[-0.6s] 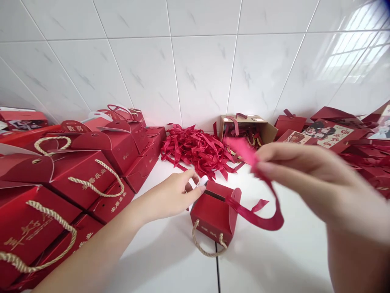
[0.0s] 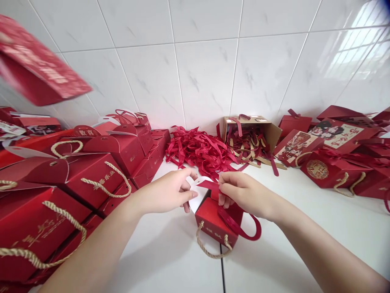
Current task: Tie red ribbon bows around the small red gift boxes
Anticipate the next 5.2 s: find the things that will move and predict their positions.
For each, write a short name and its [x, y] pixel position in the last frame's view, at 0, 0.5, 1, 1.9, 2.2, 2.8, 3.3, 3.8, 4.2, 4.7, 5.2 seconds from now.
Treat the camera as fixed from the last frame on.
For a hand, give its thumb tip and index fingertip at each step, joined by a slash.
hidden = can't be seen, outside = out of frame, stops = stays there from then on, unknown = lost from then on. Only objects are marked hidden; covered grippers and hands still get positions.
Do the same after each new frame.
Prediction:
small red gift box with gold rope handle: [218, 216] [220, 222] [222, 230] hidden hidden hidden hidden hidden hidden hidden hidden
red satin ribbon: [241, 228] [243, 231] [241, 229] [240, 221] [232, 214] [233, 217] [236, 220] [245, 207] [262, 213] [288, 213] [306, 217]
left hand: [201, 192]/[200, 184] [203, 198]/[206, 185] [204, 187]/[197, 200] [168, 151]/[159, 162] [196, 200]/[185, 203] [190, 217]/[176, 216] [195, 244]/[190, 258] [164, 185]/[173, 181] [168, 164]/[185, 165] [190, 128]/[204, 126] [203, 137]/[212, 135]
right hand: [222, 189]/[222, 198] [220, 195]/[222, 204] [213, 196]/[218, 206] [241, 210]/[251, 219] [240, 220]/[246, 230] [254, 221]/[267, 227] [251, 253]/[242, 240] [282, 204]/[266, 195] [288, 168]/[264, 157] [315, 145]/[276, 153] unknown

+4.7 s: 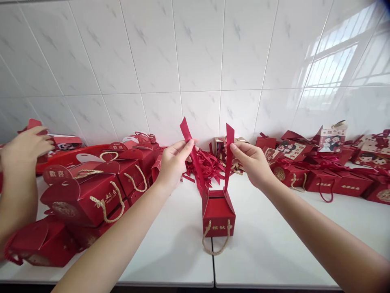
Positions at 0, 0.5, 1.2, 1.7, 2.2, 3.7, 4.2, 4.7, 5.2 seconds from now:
small red gift box with gold rope handle: [218, 213] [218, 213] [218, 213] [218, 213] [218, 213] [220, 214] [222, 223] stops
red satin ribbon: [227, 169] [230, 167] [219, 156] [210, 174] [213, 174] [219, 204] [216, 200] [222, 199] [217, 204]
left hand: [194, 140]/[198, 140] [198, 142]/[201, 143] [221, 159]/[209, 154] [209, 165]/[212, 158] [202, 159]/[200, 154] [214, 203]/[200, 206] [211, 214]/[209, 221] [211, 203]/[216, 210] [212, 204]/[223, 204]
right hand: [231, 145]/[226, 150] [238, 142]/[232, 146] [220, 154]/[218, 163] [226, 167]/[212, 173] [238, 158]/[231, 156] [227, 204]/[241, 208] [237, 193]/[241, 206] [219, 197]/[222, 206] [223, 205]/[226, 207]

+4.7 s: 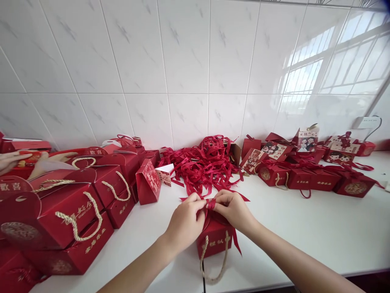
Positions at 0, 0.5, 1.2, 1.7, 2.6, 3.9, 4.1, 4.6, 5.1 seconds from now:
small red gift box with gold rope handle: [214, 233] [214, 233] [214, 233] [214, 233] [212, 240] [287, 160] stops
red satin ribbon: [211, 205] [207, 211] [210, 210] [209, 211] [213, 219] [293, 143] stops
left hand: [201, 209]/[206, 216] [201, 210]/[213, 210] [206, 216]/[202, 214] [203, 209]/[196, 212] [206, 214]/[194, 217] [209, 214]/[214, 206] [210, 218]/[214, 208] [212, 222]/[214, 210] [191, 168]/[188, 164]
right hand: [208, 203]/[212, 212] [213, 211]/[215, 212] [218, 218]/[224, 216] [224, 209]/[229, 216] [234, 232]/[242, 237] [249, 147]/[251, 144] [209, 152]/[207, 151] [199, 156]/[199, 157] [200, 141]/[203, 141]

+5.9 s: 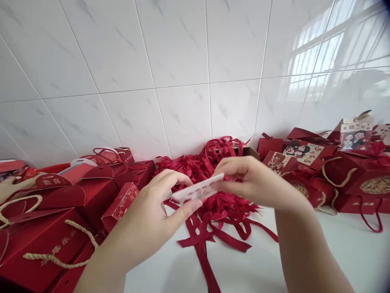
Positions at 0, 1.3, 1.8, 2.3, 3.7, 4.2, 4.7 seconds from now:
white card with red print: [198, 190] [250, 154] [245, 139] [229, 144] stops
bunch of red satin ribbons: [221, 152] [182, 146] [175, 161] [166, 182] [173, 257] [178, 270] [183, 278]
left hand: [193, 200]/[189, 188] [178, 143]/[180, 136] unknown
right hand: [218, 179]/[216, 185] [254, 153]/[250, 156] [248, 144]/[247, 141] [234, 149]/[236, 142] [232, 199]/[239, 206] [209, 197]/[206, 198] [217, 213]/[208, 217]

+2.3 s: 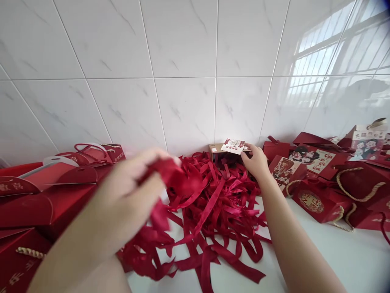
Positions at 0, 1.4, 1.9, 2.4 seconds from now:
bunch of red satin ribbons: [166, 195] [167, 284] outside outside
left hand: [186, 185]/[189, 180] [174, 275]/[178, 251] outside/[184, 292] outside
right hand: [242, 152]/[243, 144] [249, 217]/[255, 225] [216, 211]/[211, 211] [225, 231]/[213, 234]

